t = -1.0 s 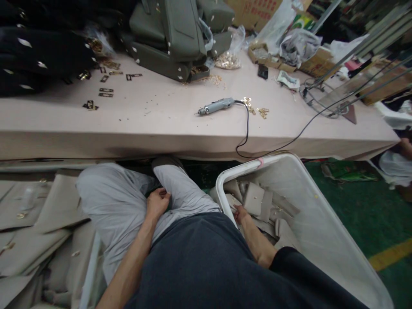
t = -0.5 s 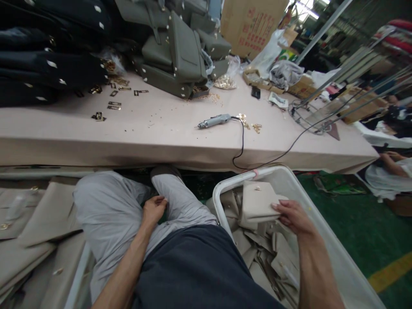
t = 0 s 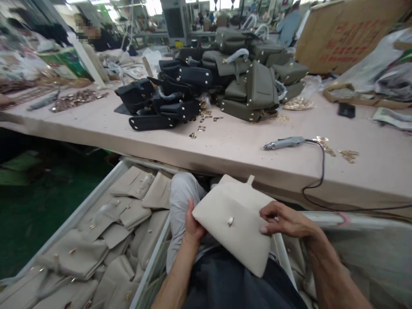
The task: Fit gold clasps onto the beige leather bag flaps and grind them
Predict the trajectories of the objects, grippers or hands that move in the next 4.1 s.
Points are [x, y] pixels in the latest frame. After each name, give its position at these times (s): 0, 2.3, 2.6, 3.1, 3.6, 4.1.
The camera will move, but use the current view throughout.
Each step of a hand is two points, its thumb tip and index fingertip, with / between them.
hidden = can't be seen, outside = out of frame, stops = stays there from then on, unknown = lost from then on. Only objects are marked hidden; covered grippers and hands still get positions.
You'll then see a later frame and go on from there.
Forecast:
beige leather bag: [235, 223] [217, 227] stops
left hand: [192, 198]/[212, 201] [201, 188]/[204, 187] [206, 179]/[208, 188] [216, 184]/[211, 184] [213, 189]/[213, 189] [193, 167]/[194, 168]
right hand: [259, 230]/[271, 224] [223, 207]/[228, 211] [225, 206]/[231, 211] [226, 206]/[231, 211] stops

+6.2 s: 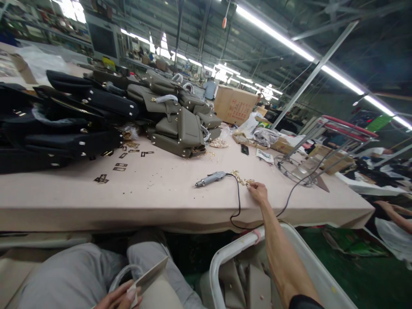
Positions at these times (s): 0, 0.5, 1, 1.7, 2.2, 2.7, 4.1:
gold clasp: [248, 184] [176, 246] [136, 289] [127, 306] outside [137, 308] [139, 300]
right hand: [250, 187]/[251, 186] [185, 240]/[182, 240] [142, 286]/[143, 288] [128, 295]/[129, 299] [129, 298]/[136, 293] [130, 302]/[142, 287] [147, 290]/[144, 294]

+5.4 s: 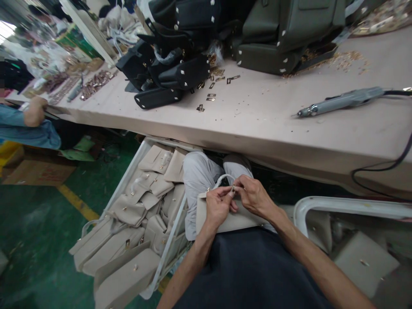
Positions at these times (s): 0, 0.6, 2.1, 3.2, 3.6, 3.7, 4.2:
right hand: [239, 187]/[237, 189] [234, 190]/[235, 189] [234, 183]/[235, 184] [234, 184]/[235, 181] [234, 181]/[235, 179] [233, 182]/[234, 182] [231, 180]/[234, 186]

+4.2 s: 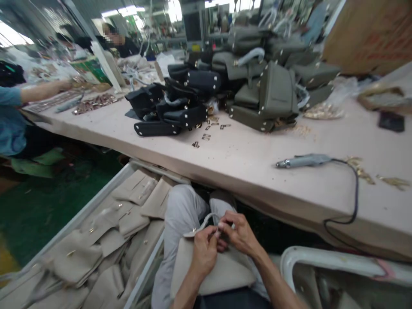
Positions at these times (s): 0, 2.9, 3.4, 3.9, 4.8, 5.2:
beige leather bag: [218, 268] hidden [188, 239] [189, 247] [208, 251] [212, 251]
gold clasp: [218, 232] hidden [211, 221] [213, 225] [212, 213] hidden
gold clasp backing plate: hidden hidden hidden [219, 148] [218, 192] [215, 209]
bunch of gold clasp plates: [207, 136] [221, 148] [224, 150] stops
right hand: [221, 221]/[224, 228] [213, 136]/[214, 136] [217, 128]/[220, 129] [217, 142]/[219, 143] [218, 189]/[221, 185] [218, 206]/[219, 204]

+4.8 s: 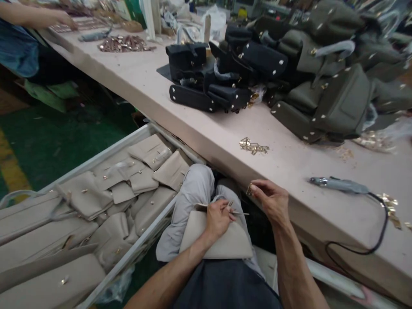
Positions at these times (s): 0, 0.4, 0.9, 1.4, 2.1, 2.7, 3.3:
gold clasp backing plate: [250, 190] [236, 203] stops
right hand: [253, 187]/[253, 184] [241, 201]/[240, 199] [238, 200]/[236, 199] [237, 199]/[235, 199] [239, 202]/[236, 199] stops

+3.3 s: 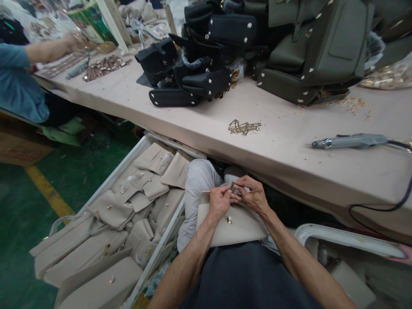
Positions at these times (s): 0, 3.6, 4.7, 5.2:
beige leather bag: [232, 225] [242, 200] [234, 215] [230, 226]
gray corded electric rotary tool: [350, 141] [345, 111] [360, 115] [293, 180]
left hand: [235, 189]/[238, 188] [237, 186]/[236, 187] [238, 188]/[239, 191] [234, 196]/[238, 200]
right hand: [237, 185]/[233, 185] [346, 100]/[355, 107] [371, 94]/[376, 102] [277, 168]/[284, 168]

